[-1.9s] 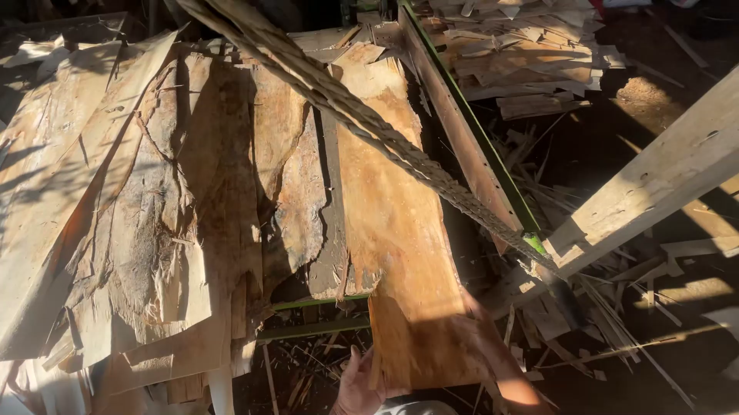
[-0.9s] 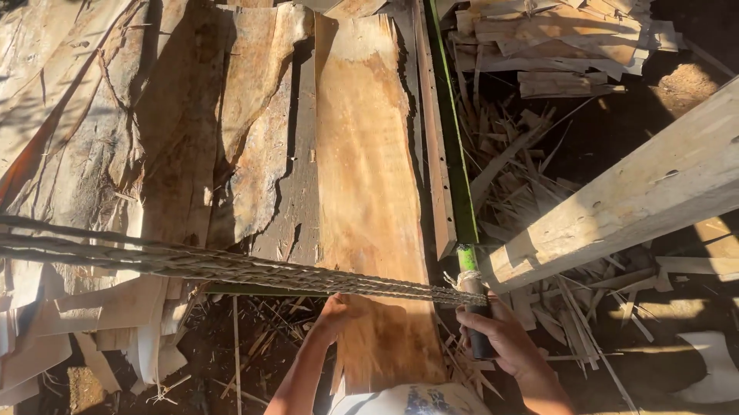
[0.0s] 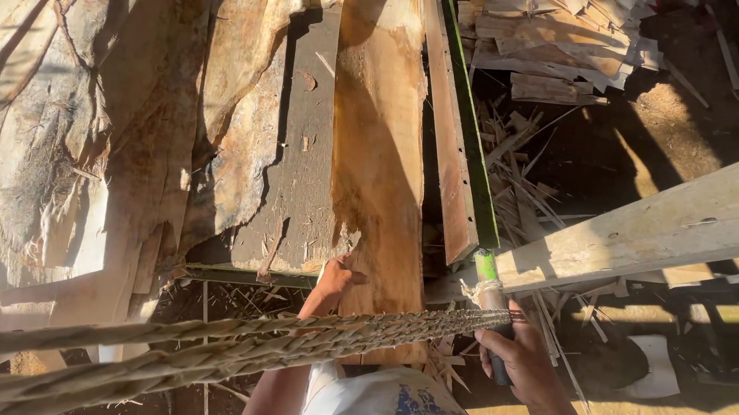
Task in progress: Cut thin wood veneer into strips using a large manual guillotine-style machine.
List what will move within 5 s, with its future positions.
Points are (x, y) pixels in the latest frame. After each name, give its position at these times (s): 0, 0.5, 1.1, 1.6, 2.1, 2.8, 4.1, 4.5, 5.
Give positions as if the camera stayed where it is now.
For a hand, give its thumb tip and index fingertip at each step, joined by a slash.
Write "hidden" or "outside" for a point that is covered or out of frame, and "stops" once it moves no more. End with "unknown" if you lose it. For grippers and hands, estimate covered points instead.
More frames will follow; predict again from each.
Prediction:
orange-tan veneer sheet: (379, 156) (386, 150) (385, 146) (384, 141) (386, 136) (389, 121) (379, 150) (365, 180) (372, 172)
green guillotine blade arm with handle: (461, 138) (458, 143) (453, 153) (450, 160) (445, 166) (455, 147) (493, 139) (489, 150) (489, 150)
left hand: (365, 277)/(365, 256) (373, 256)/(370, 244) (375, 241)/(372, 229) (374, 229)/(371, 218) (366, 227)/(369, 221) (373, 203)/(367, 198) (350, 238)/(351, 237) (330, 291)/(322, 286) (338, 272)/(327, 270)
right hand: (480, 333)/(481, 308) (481, 333)/(484, 317) (476, 343)/(487, 331) (479, 347)/(499, 327) (452, 353)/(466, 340) (470, 346)/(483, 328) (470, 321)/(487, 322) (427, 344)/(428, 336) (418, 299)/(418, 300)

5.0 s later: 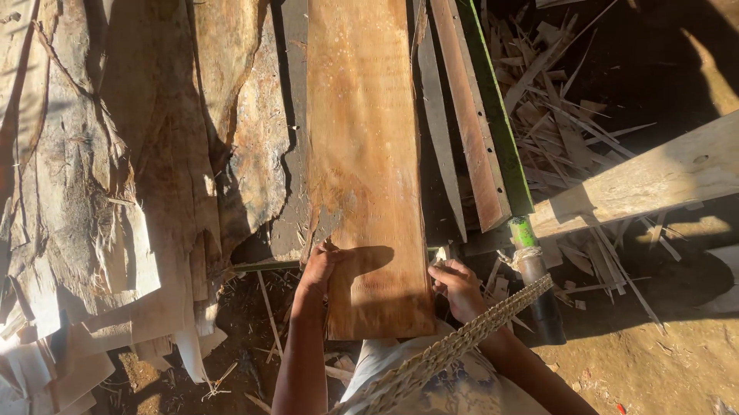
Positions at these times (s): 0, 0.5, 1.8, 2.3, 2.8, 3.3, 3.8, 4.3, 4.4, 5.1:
orange-tan veneer sheet: (365, 144) (356, 139) (316, 114) (301, 140) (175, 177) (18, 335) (295, 142) (382, 174) (382, 175) (401, 100)
thin pointed veneer offcut: (418, 58) (418, 58) (432, 254) hidden hidden hidden hidden hidden hidden hidden
left hand: (349, 253)/(338, 252) (339, 242)/(300, 220) (307, 290)/(311, 250) (265, 337)/(273, 308) unknown
right hand: (434, 268)/(435, 268) (387, 279)/(398, 261) (419, 273)/(410, 270) (363, 209)/(392, 164) (156, 209)/(168, 192) (33, 336)/outside (404, 250)/(407, 239) (453, 262)/(464, 245) (466, 264)/(470, 249) (522, 304)/(528, 278)

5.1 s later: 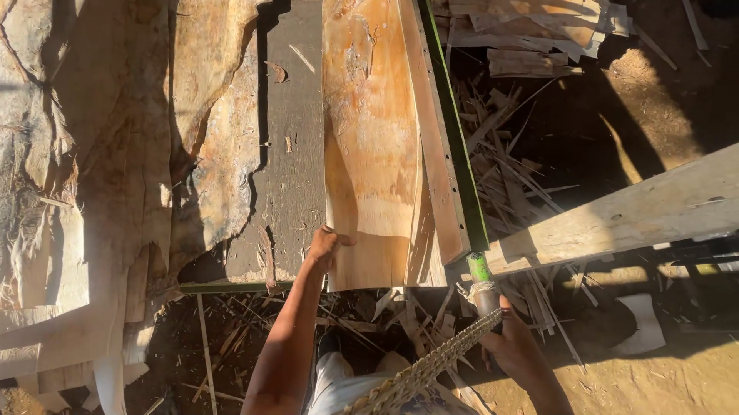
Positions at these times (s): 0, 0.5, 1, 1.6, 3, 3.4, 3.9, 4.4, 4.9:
orange-tan veneer sheet: (372, 121) (375, 121) (370, 114) (353, 130) (349, 137) (346, 139) (330, 123) (321, 141) (316, 161)
green guillotine blade arm with handle: (447, 138) (455, 145) (443, 127) (438, 139) (445, 128) (437, 122) (433, 103) (435, 120) (434, 128)
short veneer sliver: hidden hidden hidden (392, 232) (412, 264) hidden hidden hidden hidden
left hand: (351, 242)/(351, 239) (353, 235)/(349, 240) (357, 226)/(349, 221) (337, 238)/(328, 240) (389, 295)/(389, 296) (414, 305)/(385, 260) (354, 257)/(353, 248) (276, 307)/(276, 293) (295, 296)/(287, 287)
right hand: (476, 327)/(483, 302) (475, 328)/(491, 306) (482, 330)/(496, 308) (471, 319)/(481, 317) (472, 324)/(479, 317) (474, 328)/(472, 311) (461, 316)/(472, 306) (457, 324)/(461, 323) (475, 332)/(478, 322)

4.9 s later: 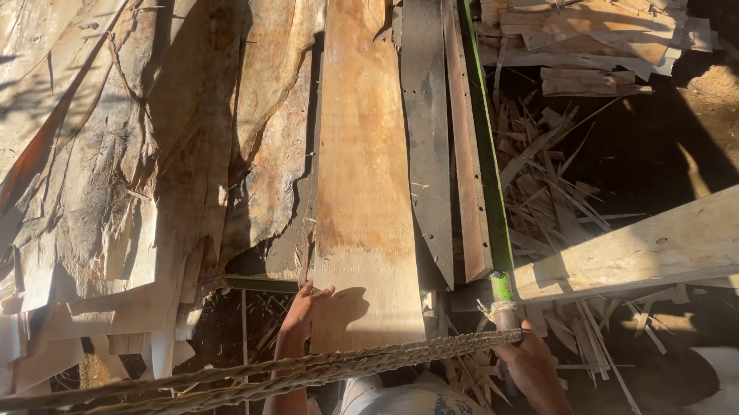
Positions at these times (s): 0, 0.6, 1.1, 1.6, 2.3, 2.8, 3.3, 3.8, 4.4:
orange-tan veneer sheet: (364, 167) (379, 170) (402, 171) (411, 168) (418, 125) (424, 129) (414, 138) (426, 148) (426, 147)
green guillotine blade arm with handle: (476, 144) (478, 145) (478, 145) (474, 156) (475, 145) (471, 167) (480, 164) (488, 166) (488, 175)
left hand: (331, 287)/(324, 279) (353, 286)/(347, 277) (371, 282)/(366, 263) (384, 312)/(384, 303) (395, 238)/(390, 228) (397, 232)/(394, 224) (392, 242)/(388, 231) (396, 262)/(394, 249) (399, 248)/(389, 235)
right hand: (500, 343)/(504, 335) (444, 338)/(440, 335) (442, 333)/(443, 327) (522, 322)/(502, 305) (499, 333)/(505, 304) (466, 342)/(475, 329) (493, 344)/(508, 335) (494, 346)/(510, 342) (494, 345)/(514, 336)

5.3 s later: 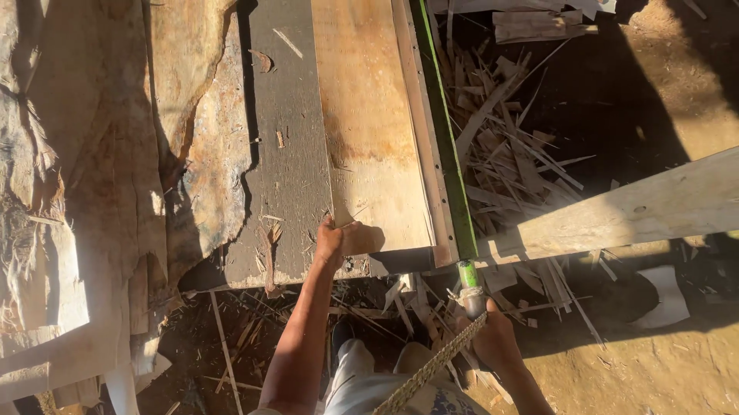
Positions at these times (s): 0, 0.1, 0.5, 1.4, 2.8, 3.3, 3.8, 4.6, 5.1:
orange-tan veneer sheet: (369, 104) (366, 104) (363, 128) (379, 119) (378, 123) (378, 123) (363, 106) (363, 191) (345, 188)
green guillotine blade arm with handle: (436, 133) (434, 134) (446, 135) (446, 145) (455, 153) (442, 153) (441, 137) (453, 152) (453, 152)
long narrow veneer strip: hidden hidden hidden hidden hidden hidden hidden (420, 173) (441, 246)
left hand: (355, 223)/(349, 216) (353, 223)/(347, 216) (344, 261)/(338, 254) (364, 241)/(357, 226) (573, 310)/(517, 312) (487, 307)/(487, 295) (366, 227)/(326, 200) (333, 330)/(328, 316) (327, 337)/(329, 334)
right hand: (459, 318)/(468, 312) (461, 315)/(473, 309) (466, 311)/(482, 304) (467, 326)/(479, 324) (461, 318)/(467, 315) (460, 335)/(466, 330) (480, 322)/(497, 311) (423, 292)/(413, 298) (445, 326)/(443, 323)

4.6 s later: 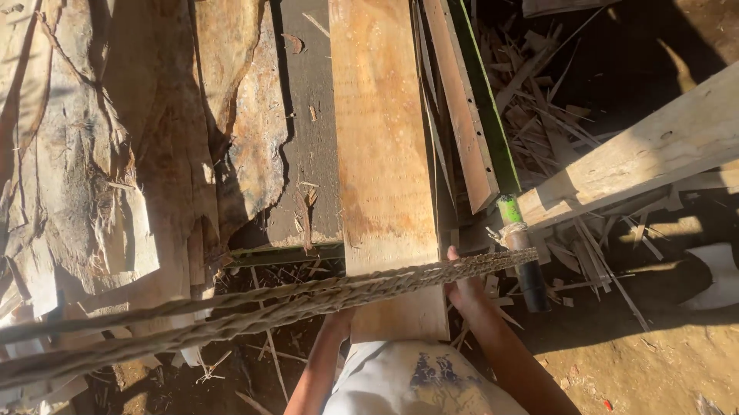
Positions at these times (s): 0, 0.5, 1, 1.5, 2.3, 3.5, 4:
orange-tan veneer sheet: (383, 156) (367, 148) (372, 156) (399, 157) (336, 191) hidden hidden
long narrow veneer strip: (436, 138) (464, 212) (543, 325) hidden hidden hidden hidden
left hand: (367, 294)/(361, 284) (361, 296)/(362, 294) (362, 269)/(362, 269) (382, 255)/(378, 251) (363, 311)/(362, 300) outside (169, 333)/(181, 315)
right hand: (449, 252)/(440, 259) (475, 289)/(473, 288) (523, 357)/(525, 353) (443, 289)/(440, 272) (423, 323)/(419, 309) outside (297, 366)/(299, 351)

